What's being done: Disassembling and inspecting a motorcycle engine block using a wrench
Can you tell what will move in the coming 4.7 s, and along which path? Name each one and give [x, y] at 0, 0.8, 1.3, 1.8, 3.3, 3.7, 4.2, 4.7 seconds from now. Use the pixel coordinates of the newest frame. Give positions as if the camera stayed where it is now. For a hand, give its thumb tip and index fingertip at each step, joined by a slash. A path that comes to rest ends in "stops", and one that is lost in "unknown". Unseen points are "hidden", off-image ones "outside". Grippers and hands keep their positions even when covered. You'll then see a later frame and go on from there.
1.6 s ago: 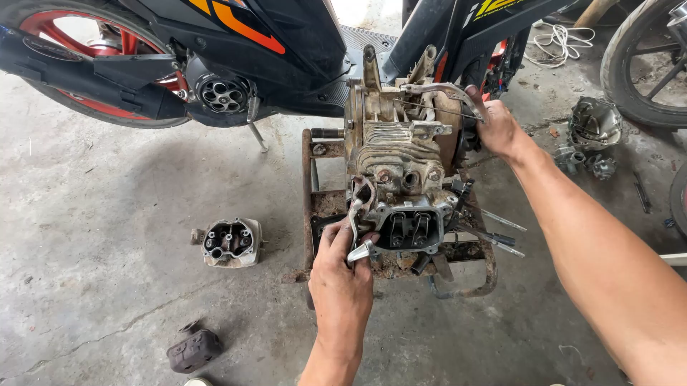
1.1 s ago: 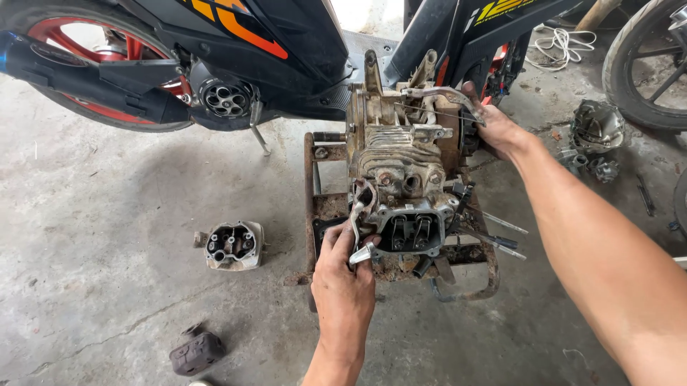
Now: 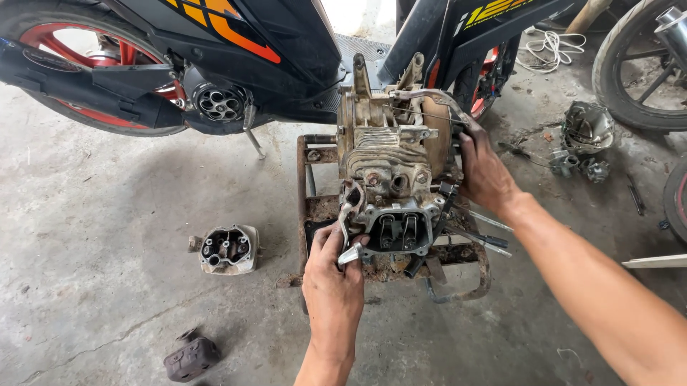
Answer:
metal socket wrench: [346, 234] [347, 235] [346, 234] [348, 236] [349, 236] [349, 238] [336, 244] [335, 260]
left hand: [358, 247]/[354, 226] [361, 247]/[354, 223] [356, 253]/[352, 222] [359, 252]/[353, 215] [360, 250]/[355, 221] [362, 250]/[356, 221] [370, 249]/[353, 219] [390, 263]/[365, 260]
right hand: [469, 168]/[459, 129] [451, 168]/[463, 116] [453, 146]/[450, 117] [453, 84]/[447, 110] [459, 122]/[454, 131] [462, 85]/[448, 122] [520, 243]/[534, 226] [437, 275]/[453, 261]

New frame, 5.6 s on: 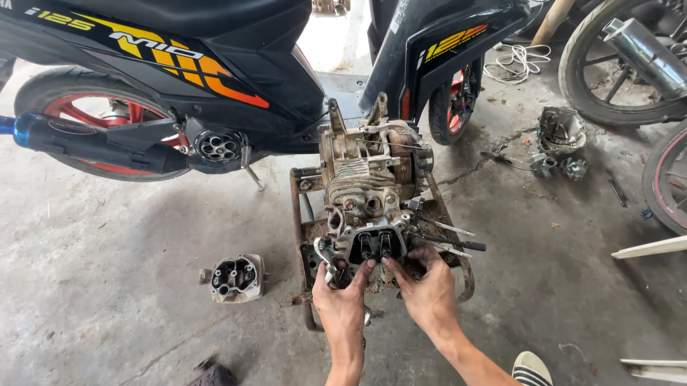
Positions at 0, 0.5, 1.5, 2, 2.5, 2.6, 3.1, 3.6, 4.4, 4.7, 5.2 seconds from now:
metal socket wrench: [327, 264] [326, 263] [344, 263] [350, 262] [357, 260] [355, 260] [360, 264] [351, 262] [351, 264] [358, 263] [359, 253]
left hand: [372, 262]/[353, 268] [369, 261]/[354, 268] [371, 266]/[361, 253] [373, 262]/[363, 243] [373, 269]/[365, 241] [372, 269]/[365, 241] [346, 289]/[366, 249] [344, 289]/[360, 252] [360, 272]/[362, 247] [380, 266]/[367, 237] [366, 261]/[368, 242]
right hand: [386, 264]/[407, 264] [382, 257]/[415, 261] [391, 262]/[415, 241] [390, 256]/[397, 234] [386, 256]/[396, 238] [384, 257]/[395, 233] [384, 253]/[400, 241] [387, 259]/[403, 243] [378, 251]/[403, 250] [380, 252]/[402, 247] [376, 252]/[401, 244]

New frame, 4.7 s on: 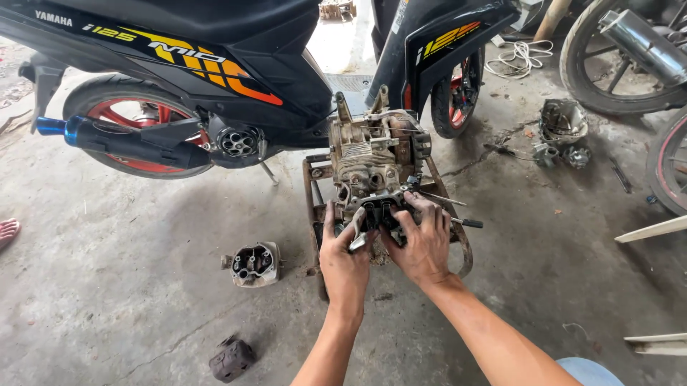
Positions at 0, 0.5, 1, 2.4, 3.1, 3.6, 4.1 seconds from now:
metal socket wrench: [356, 231] [359, 224] [357, 224] [355, 231] [341, 206] [342, 196] [343, 194]
left hand: [377, 233]/[364, 207] [365, 231]/[366, 214] [354, 235]/[369, 211] [374, 232]/[364, 217] [369, 214]/[344, 195] [374, 212]/[343, 192] [373, 209]/[343, 186]
right hand: [377, 223]/[397, 218] [374, 223]/[396, 216] [374, 223]/[393, 215] [382, 234]/[398, 219] [375, 219]/[400, 195] [382, 212]/[397, 194] [390, 207]/[401, 181]

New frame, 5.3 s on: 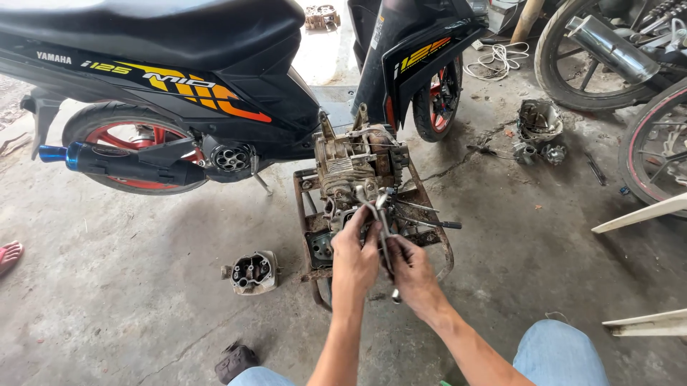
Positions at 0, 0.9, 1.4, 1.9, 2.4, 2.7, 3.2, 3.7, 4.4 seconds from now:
metal socket wrench: [381, 231] [422, 215] [419, 214] [417, 219] [419, 215] [422, 214] [420, 210] hidden hidden
left hand: [377, 231]/[377, 209] [392, 222]/[366, 181] [390, 221]/[367, 179] [390, 222]/[367, 180] [389, 217]/[369, 178] [389, 218]/[370, 179] [388, 215]/[368, 179] [369, 244]/[366, 178] [364, 245]/[352, 206]
right hand: [385, 245]/[375, 256] [424, 218]/[428, 216] [425, 216]/[419, 213] [423, 205]/[426, 208] [423, 212]/[427, 207] [425, 212]/[423, 208] [426, 208]/[427, 205] [381, 206]/[395, 176] [381, 235]/[380, 205]

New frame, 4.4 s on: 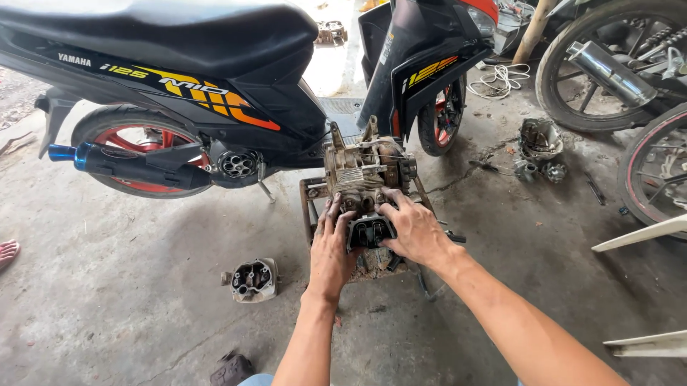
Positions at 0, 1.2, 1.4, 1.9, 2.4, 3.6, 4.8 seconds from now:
left hand: [365, 253]/[355, 214] [382, 254]/[351, 213] stops
right hand: [383, 244]/[382, 214] [401, 174]/[405, 161] [406, 161]/[408, 154] [405, 186]/[408, 162] [410, 186]/[412, 162] [408, 184]/[410, 156] [403, 139]/[414, 158]

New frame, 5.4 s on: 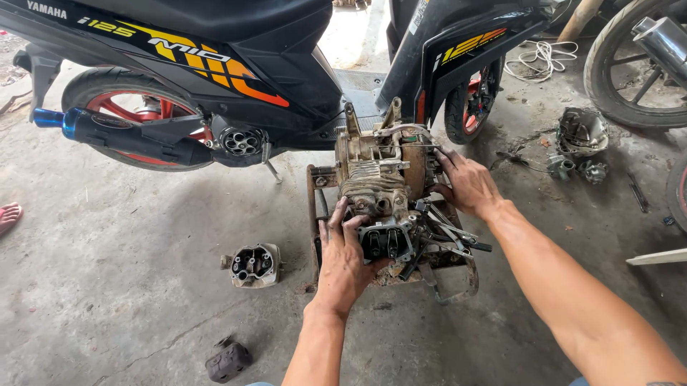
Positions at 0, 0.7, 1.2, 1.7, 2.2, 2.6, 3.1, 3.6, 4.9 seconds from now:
left hand: [394, 263]/[364, 218] [397, 261]/[368, 218] [399, 261]/[366, 217] [399, 260]/[368, 216] [398, 258]/[365, 214] [393, 259]/[365, 215] [393, 263]/[369, 214] [378, 251]/[369, 217] [355, 244]/[369, 213]
right hand: [434, 186]/[438, 153] [436, 164]/[441, 141] [434, 179]/[443, 145] [436, 141]/[437, 151] [429, 169]/[434, 157] [450, 156]/[448, 155] [415, 239]/[420, 215] [413, 244]/[428, 194] [408, 243]/[430, 189]

